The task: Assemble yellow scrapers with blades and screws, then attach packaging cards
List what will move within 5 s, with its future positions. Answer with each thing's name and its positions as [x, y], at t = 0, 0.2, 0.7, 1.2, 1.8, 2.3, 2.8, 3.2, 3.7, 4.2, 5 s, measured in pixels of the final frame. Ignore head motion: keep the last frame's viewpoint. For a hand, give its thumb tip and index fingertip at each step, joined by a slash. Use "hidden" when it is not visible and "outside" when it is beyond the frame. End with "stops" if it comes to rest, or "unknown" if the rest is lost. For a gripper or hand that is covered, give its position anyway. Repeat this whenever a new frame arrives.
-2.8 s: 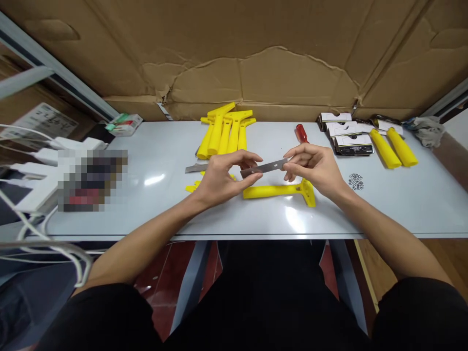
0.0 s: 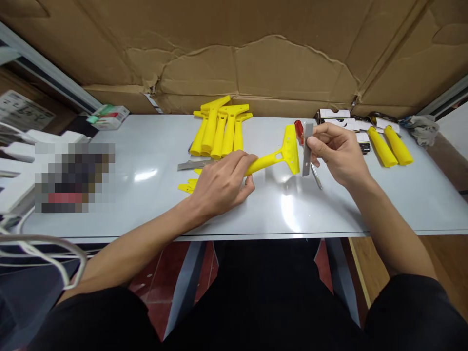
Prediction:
yellow scraper handle: [257, 165] [257, 167] [259, 166] [256, 163] [232, 168] [192, 132] [197, 137] [208, 146] [236, 170] stops
steel scraper blade: [307, 149] [300, 152] [300, 152] [298, 155] [276, 155] [230, 104] [234, 113] [248, 126] [278, 148] hidden hidden
yellow clamp plate: hidden hidden hidden hidden hidden hidden [211, 177] [254, 156] [282, 163] [279, 166] [276, 168]
left hand: [248, 174]/[256, 160] [249, 174]/[257, 162] [248, 173]/[258, 163] [243, 170]/[264, 158] [239, 168]/[273, 160] [207, 132]/[228, 113] [204, 138]/[230, 118] [217, 145]/[243, 131] [248, 171]/[272, 168] [250, 173]/[271, 173] [249, 179]/[273, 178]
right hand: [310, 140]/[309, 139] [298, 145]/[301, 137] [299, 146]/[299, 145] [297, 151]/[300, 155] [306, 137]/[298, 148] [261, 195]/[251, 184] [215, 187]/[216, 188] [264, 155]/[252, 151] [284, 163]/[281, 136] [278, 166]/[277, 143] [276, 170]/[271, 146]

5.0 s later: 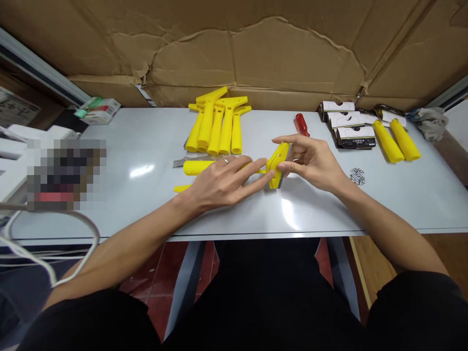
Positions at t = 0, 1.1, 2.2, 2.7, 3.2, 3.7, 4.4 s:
yellow scraper handle: [233, 168] [249, 154] [243, 165] [238, 168] [223, 163] [231, 164] [236, 166]
steel scraper blade: hidden [295, 142] [285, 147] [275, 134] [262, 111] [270, 121] [289, 151]
yellow clamp plate: [277, 165] [284, 143] [274, 148] [265, 138] [250, 118] [259, 126] [279, 150]
small metal screw: hidden hidden hidden hidden hidden [353, 168] [298, 150]
left hand: [249, 176]/[274, 175] [292, 155]/[282, 142] [282, 162]/[271, 161] [274, 151]/[266, 154] [263, 135]/[257, 137] [268, 147]/[255, 140] [270, 165]/[273, 158]
right hand: [277, 167]/[272, 140] [303, 145]/[290, 140] [287, 150]/[284, 155] [277, 177]/[274, 135] [338, 156]/[338, 148] [360, 169]/[355, 163] [301, 157]/[298, 147]

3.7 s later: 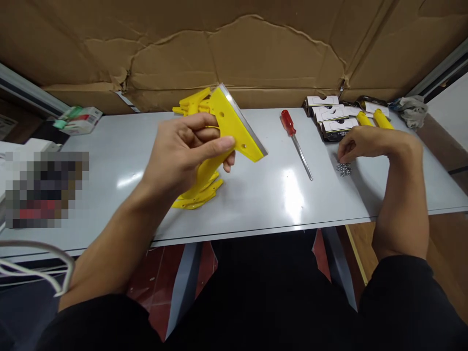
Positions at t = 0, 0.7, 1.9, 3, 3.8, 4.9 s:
yellow scraper handle: [210, 164] [219, 166] [213, 168] [244, 209] [242, 198] [236, 216]
steel scraper blade: [244, 119] [270, 148] hidden [280, 175] [269, 157] [275, 179]
yellow clamp plate: [234, 125] [260, 147] [266, 166] [273, 180] [263, 162] [267, 180]
small metal screw: [340, 161] [278, 146] [263, 167] [279, 190] [271, 172] [273, 191]
small metal screw: hidden hidden hidden hidden [329, 157] [265, 171]
left hand: [244, 144]/[233, 138] [253, 163]/[256, 156] [251, 170]/[265, 165] [282, 186]/[266, 172] [268, 163]/[253, 160] [282, 186]/[261, 175]
right hand: [347, 161]/[342, 156] [281, 152]/[278, 143] [277, 181]/[264, 171] [352, 159]/[351, 157] [331, 160]/[332, 158] [270, 174]/[267, 169]

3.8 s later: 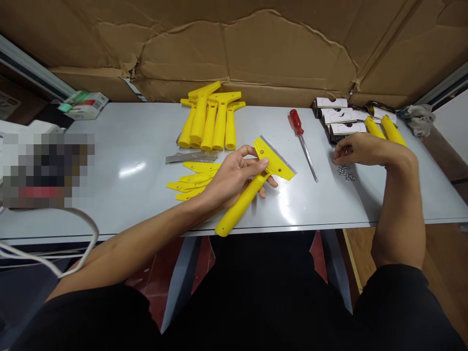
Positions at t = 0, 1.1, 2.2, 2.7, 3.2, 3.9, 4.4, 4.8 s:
yellow scraper handle: [249, 195] [243, 212] [243, 208] [248, 202] [247, 199] [233, 191] [225, 164] [223, 163]
steel scraper blade: [279, 155] [285, 178] [283, 167] [288, 169] [284, 167] [268, 149] [281, 168] [280, 166]
yellow clamp plate: [273, 160] [276, 178] [276, 174] [279, 174] [278, 171] [262, 156] [274, 169] [273, 168]
red-handled screwdriver: [302, 140] [302, 140] [302, 140] [302, 140] [302, 142] [311, 128] [357, 106] [351, 111]
small metal screw: [279, 171] [281, 189] [283, 186] [285, 184] [284, 182] [268, 164] [272, 171] [275, 175]
small metal screw: [334, 160] [274, 169] [272, 166] [272, 166] [270, 162] hidden hidden hidden
left hand: [278, 161]/[261, 158] [292, 185]/[269, 173] [289, 181]/[269, 171] [288, 177]/[271, 172] [280, 170]/[270, 168] [262, 145]/[256, 154] [266, 178]/[264, 177] [267, 179]/[262, 186]
right hand: [336, 163]/[337, 161] [279, 173]/[276, 167] [279, 171]/[273, 165] [289, 157]/[285, 142] [303, 153]/[303, 125] [306, 138]/[324, 101] [369, 88]/[364, 81] [357, 100]/[365, 82]

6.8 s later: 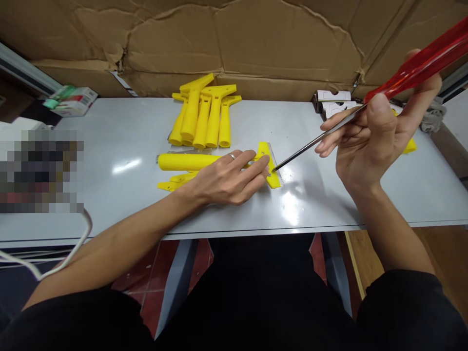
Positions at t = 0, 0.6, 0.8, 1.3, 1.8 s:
right hand: [378, 89]/[433, 46] [377, 89]/[413, 57] [378, 86]/[401, 58] [373, 88]/[396, 66] [382, 90]/[404, 61]

